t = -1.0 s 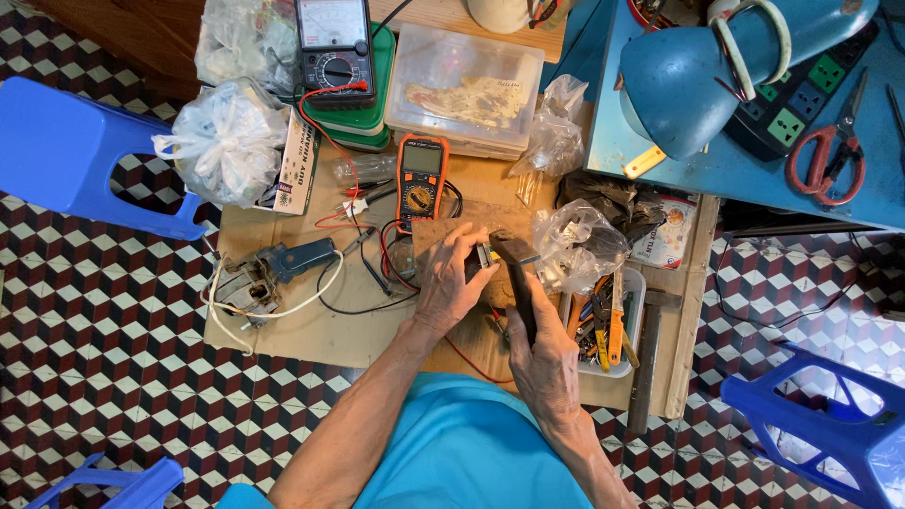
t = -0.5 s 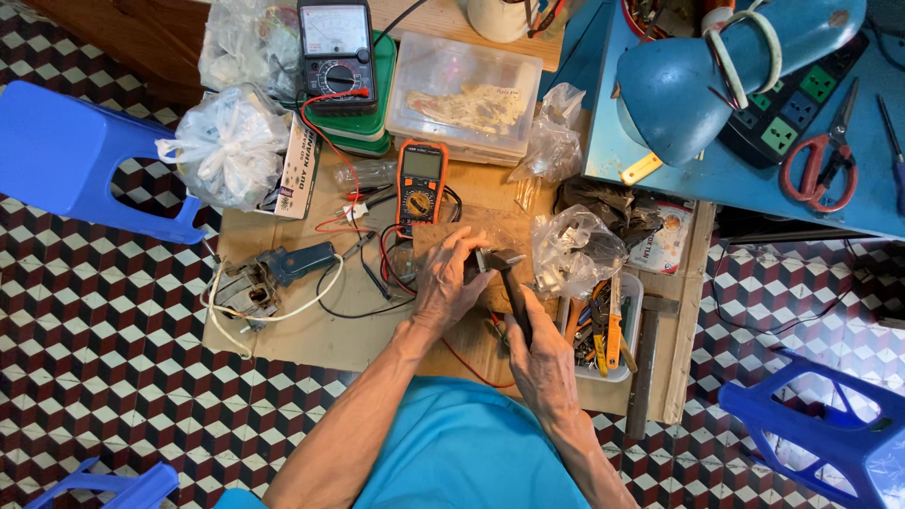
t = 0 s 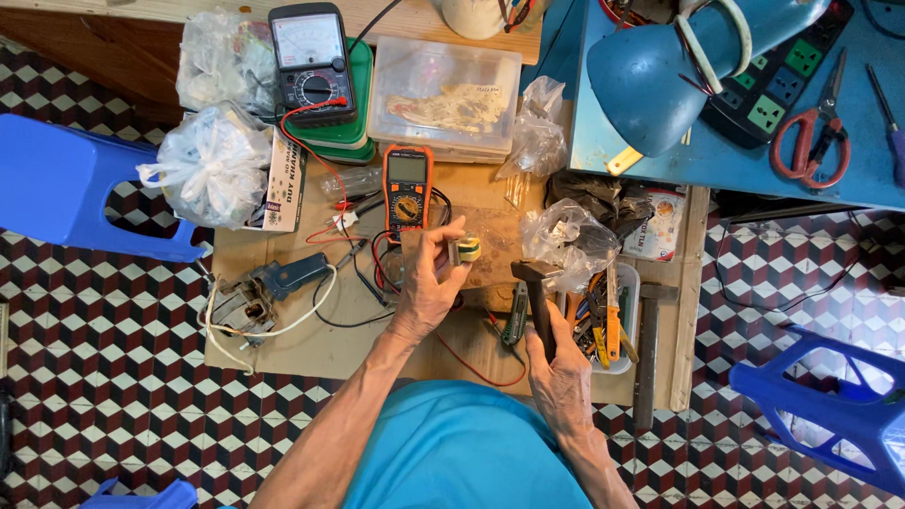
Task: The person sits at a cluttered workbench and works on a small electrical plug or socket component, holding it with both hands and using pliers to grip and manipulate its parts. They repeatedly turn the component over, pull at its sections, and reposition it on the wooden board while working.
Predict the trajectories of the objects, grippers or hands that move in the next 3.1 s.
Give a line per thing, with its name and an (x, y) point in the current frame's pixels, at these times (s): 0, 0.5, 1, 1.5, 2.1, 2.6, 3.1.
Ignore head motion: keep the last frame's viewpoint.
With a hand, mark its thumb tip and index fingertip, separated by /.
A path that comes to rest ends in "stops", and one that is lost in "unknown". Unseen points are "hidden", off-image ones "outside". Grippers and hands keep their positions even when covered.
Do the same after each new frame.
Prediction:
small transformer-like electrical component: (465, 250) (462, 250) (462, 268) (483, 277) (498, 255) (469, 252) (494, 274)
hammer with dark wooden handle: (540, 310) (599, 316) (613, 338) stops
green-handled utility knife: (515, 317) (515, 317) (522, 300) (521, 362) (569, 330) (533, 305) (539, 290)
left hand: (467, 263)/(459, 235) (466, 269)/(457, 231) (464, 287)/(459, 251) (473, 300)/(481, 242) (497, 277)/(496, 231) (477, 269)/(472, 238) (488, 293)/(494, 254)
right hand: (531, 332)/(545, 299) (593, 338)/(616, 312) (511, 297)/(540, 280) (515, 357)/(518, 354) (549, 327)/(546, 308) (533, 289)/(527, 269) (511, 272)/(507, 260)

